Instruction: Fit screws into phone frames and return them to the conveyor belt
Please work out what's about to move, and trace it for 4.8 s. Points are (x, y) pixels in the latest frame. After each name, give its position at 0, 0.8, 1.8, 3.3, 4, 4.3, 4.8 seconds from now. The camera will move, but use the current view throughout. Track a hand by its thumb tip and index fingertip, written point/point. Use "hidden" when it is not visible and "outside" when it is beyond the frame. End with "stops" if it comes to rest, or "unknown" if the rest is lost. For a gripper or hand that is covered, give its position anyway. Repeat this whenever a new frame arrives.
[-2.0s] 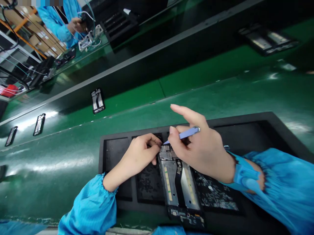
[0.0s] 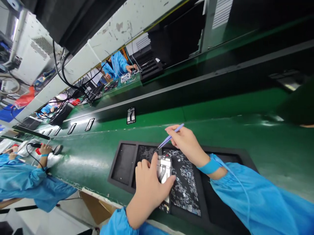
purple tweezers: (171, 136) (184, 128) (193, 124) (172, 143) (191, 149) (184, 156) (190, 169)
black and silver phone frame: (164, 181) (161, 171) (137, 114) (173, 111) stops
black and silver phone frame: (131, 116) (131, 116) (131, 116) (159, 178) (158, 179) (158, 173) (163, 177)
left hand: (170, 178)/(155, 156) (164, 178)/(145, 151) (140, 114)/(134, 113) (166, 164)/(162, 158) (166, 154)/(163, 156) (170, 172)/(171, 168) (173, 196)/(182, 199)
right hand: (166, 129)/(167, 131) (181, 119)/(180, 123) (190, 114)/(188, 125) (166, 140)/(166, 135) (180, 147)/(181, 149) (179, 156)/(175, 153) (184, 164)/(177, 159)

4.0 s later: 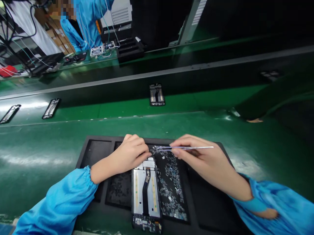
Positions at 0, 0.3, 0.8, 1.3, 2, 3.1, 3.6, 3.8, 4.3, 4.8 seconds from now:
purple tweezers: (185, 148) (176, 157) (181, 172) (180, 147) (166, 133) (151, 130) (156, 143) (154, 143) (149, 143) (149, 143)
black and silver phone frame: (146, 194) (148, 189) (146, 182) (146, 183) (148, 183) (147, 180) (148, 176) stops
left hand: (151, 153)/(145, 155) (161, 181)/(159, 172) (162, 209)/(169, 206) (161, 209)/(168, 208) (160, 204)/(167, 208) (161, 210)/(168, 189) (160, 201)/(166, 181) (159, 197)/(165, 181) (157, 195)/(164, 180) (158, 194)/(164, 179)
right hand: (173, 146)/(171, 147) (170, 156)/(163, 153) (172, 164)/(165, 159) (166, 149)/(165, 150) (157, 141)/(160, 146) (137, 137)/(145, 147) (142, 151)/(141, 155) unknown

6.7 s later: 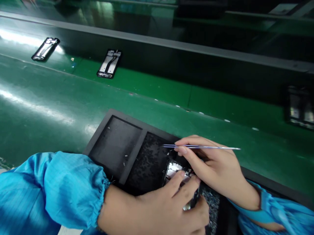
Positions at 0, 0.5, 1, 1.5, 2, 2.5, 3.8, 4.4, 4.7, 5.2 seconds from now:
purple tweezers: (201, 147) (209, 146) (230, 160) (228, 165) (227, 162) (229, 159) (244, 148) (260, 128) (260, 131) outside
black and silver phone frame: (180, 189) (177, 190) (172, 190) (169, 190) (180, 203) (181, 201) (181, 206) (176, 210) outside (207, 222)
left hand: (194, 226)/(205, 220) (197, 226)/(205, 217) (191, 221)/(206, 210) (194, 216)/(205, 206) (169, 160)/(173, 160) (181, 163)/(177, 161) (182, 166)/(177, 161) (178, 161)/(174, 158) (176, 217)/(177, 179) (181, 205)/(183, 161)
right hand: (180, 147)/(176, 148) (186, 146)/(184, 146) (204, 152)/(209, 156) (207, 154)/(216, 162) (209, 157)/(217, 162) (217, 155)/(224, 163) (228, 145)/(239, 150) (241, 125)/(259, 129) (245, 128)/(262, 132) outside/(298, 176)

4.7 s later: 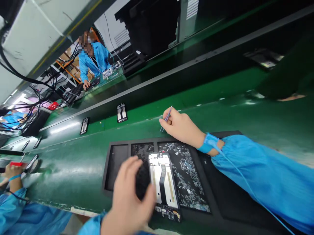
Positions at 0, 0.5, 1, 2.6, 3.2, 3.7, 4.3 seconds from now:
purple tweezers: (166, 119) (183, 124) (209, 146) (202, 137) (200, 137) (197, 137) (174, 143)
black and silver phone frame: (163, 186) (152, 169) (149, 102) (154, 105) stops
black and silver phone frame: (122, 112) (122, 112) (122, 112) hidden (156, 166) (153, 171) (145, 174)
left hand: (149, 179)/(141, 159) (157, 176)/(139, 149) (156, 104)/(147, 94) unknown
right hand: (162, 121)/(167, 119) (172, 128)/(176, 131) (198, 147)/(195, 147) (189, 139)/(193, 145) (188, 137)/(192, 143) (183, 139)/(192, 145) (163, 149)/(159, 148)

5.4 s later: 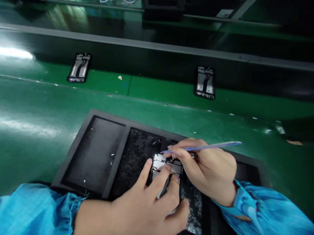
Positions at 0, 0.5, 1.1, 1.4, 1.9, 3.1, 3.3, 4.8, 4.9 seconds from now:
purple tweezers: (201, 148) (192, 150) (189, 146) (221, 139) (181, 137) (184, 185) (177, 190) (264, 170) (274, 165)
black and silver phone frame: (165, 187) (165, 189) (165, 189) (165, 189) (167, 188) (165, 193) (167, 198) (172, 188) (172, 190)
left hand: (174, 213)/(185, 198) (174, 215)/(186, 198) (174, 223)/(186, 200) (173, 217)/(185, 200) (176, 218)/(189, 203) (172, 217)/(179, 203) (157, 189)/(150, 204) (157, 156)/(160, 153) (158, 155)/(160, 152)
right hand: (176, 148)/(173, 153) (168, 147)/(170, 152) (166, 147)/(170, 153) (180, 141)/(181, 139) (162, 139)/(162, 139) (179, 173)/(162, 167) (183, 201)/(166, 194) (227, 152)/(222, 157) (233, 140)/(229, 150)

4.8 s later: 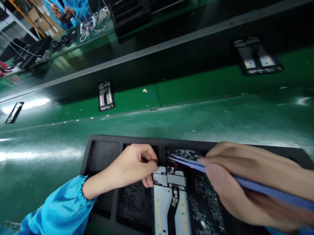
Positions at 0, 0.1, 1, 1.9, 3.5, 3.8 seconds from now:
purple tweezers: (240, 181) (250, 174) (189, 153) (190, 151) (183, 117) (181, 122)
black and silver phone frame: (171, 204) (172, 207) (176, 224) (176, 226) (87, 92) (93, 91)
left hand: (153, 170)/(155, 167) (153, 169)/(155, 166) (159, 156)/(151, 161) (178, 182)/(173, 171) (91, 90)/(78, 81) (102, 89)/(95, 84)
right hand: (202, 163)/(198, 169) (205, 149)/(204, 160) (178, 150)/(172, 141) (183, 147)/(178, 140) (170, 118)/(166, 110) (174, 121)/(162, 122)

